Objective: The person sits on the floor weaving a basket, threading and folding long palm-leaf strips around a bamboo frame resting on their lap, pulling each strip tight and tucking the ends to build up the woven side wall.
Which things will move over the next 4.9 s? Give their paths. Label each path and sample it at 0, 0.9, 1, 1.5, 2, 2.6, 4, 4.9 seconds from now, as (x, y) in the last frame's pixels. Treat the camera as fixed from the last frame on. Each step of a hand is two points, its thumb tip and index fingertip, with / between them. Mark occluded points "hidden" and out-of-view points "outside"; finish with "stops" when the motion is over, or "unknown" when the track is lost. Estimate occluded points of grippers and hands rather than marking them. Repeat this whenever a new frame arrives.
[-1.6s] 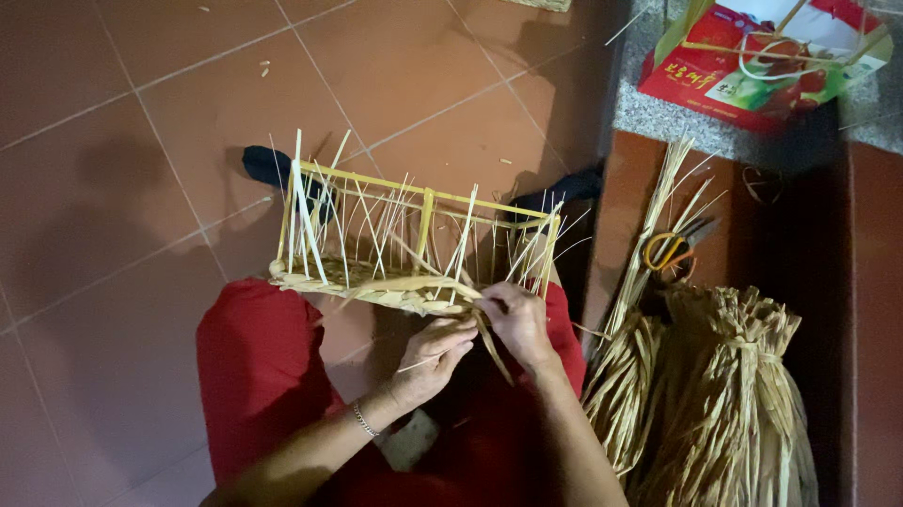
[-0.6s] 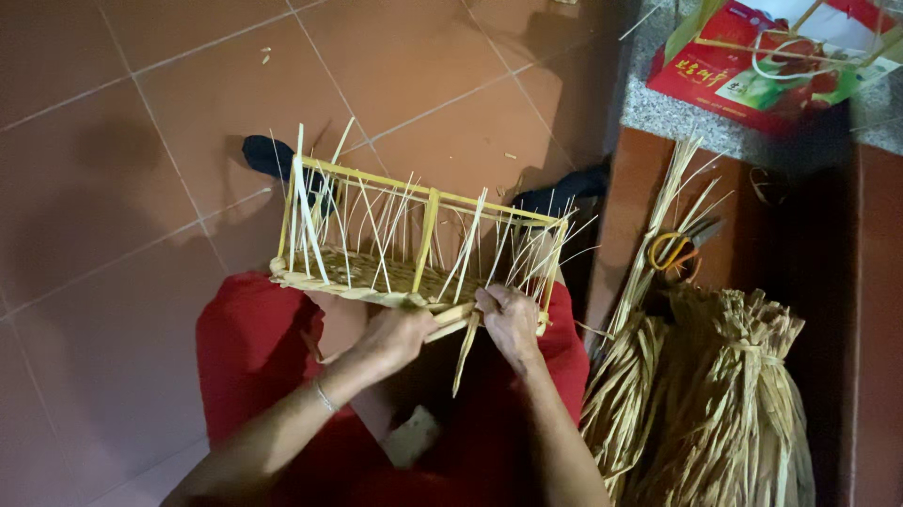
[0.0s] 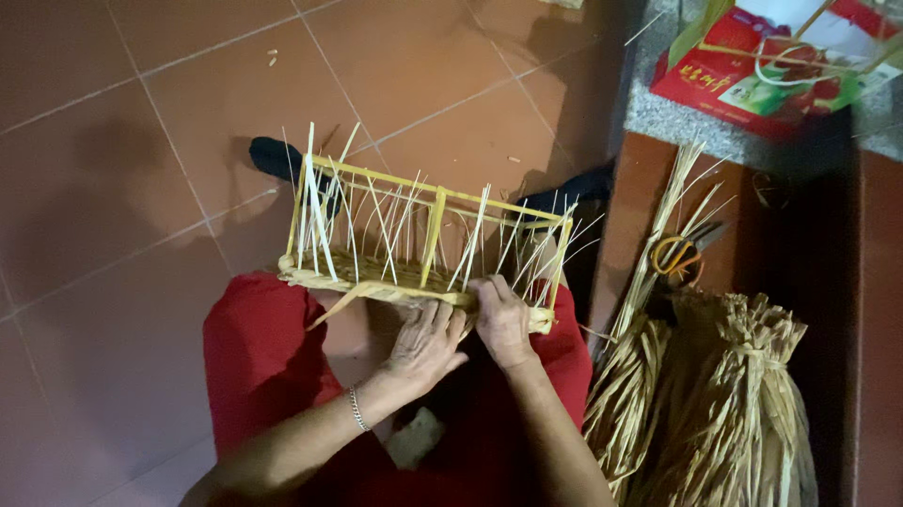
bamboo basket frame with woven wall: (426, 246) (427, 244) (429, 245) (428, 246) (428, 245) (419, 261) (420, 266) (437, 265)
left hand: (460, 347)/(456, 315) (468, 290)/(466, 289) (463, 295)/(463, 292) (450, 312)/(451, 287) (439, 298)/(427, 296) (431, 306)/(420, 301) (424, 306)/(418, 299) (590, 387)/(588, 378)
right hand: (479, 293)/(475, 279) (487, 303)/(483, 299) (483, 295)/(482, 297) (472, 307)/(468, 297) (471, 290)/(476, 290) (596, 349)/(598, 343) (646, 383)/(656, 388) (585, 401)/(594, 391)

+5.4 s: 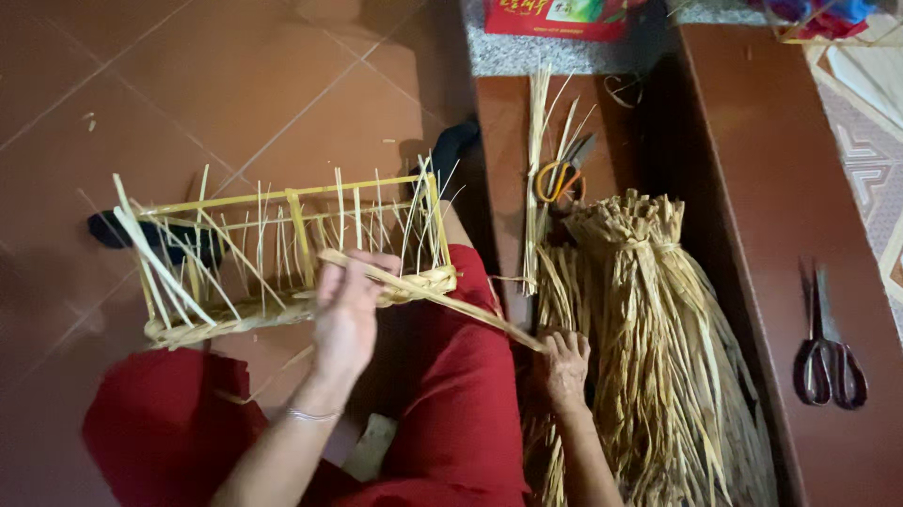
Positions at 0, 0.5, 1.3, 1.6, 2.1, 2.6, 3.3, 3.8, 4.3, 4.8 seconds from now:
bamboo basket frame with woven wall: (293, 261) (293, 261) (294, 240) (294, 241) (299, 241) (296, 240) (292, 240) (304, 240) stops
long palm-leaf strip: (435, 297) (352, 308) (204, 328) (213, 324) (226, 323) (223, 319) (220, 317) (240, 326) (236, 345) (221, 358)
right hand: (541, 349)/(544, 340) (523, 354)/(534, 320) (364, 266)/(367, 254) (374, 278)/(374, 272) (375, 287)/(371, 282) (366, 260)/(367, 241) (359, 286)/(353, 267) (366, 271)/(374, 273) (362, 269)/(365, 269) (355, 277)/(349, 271)

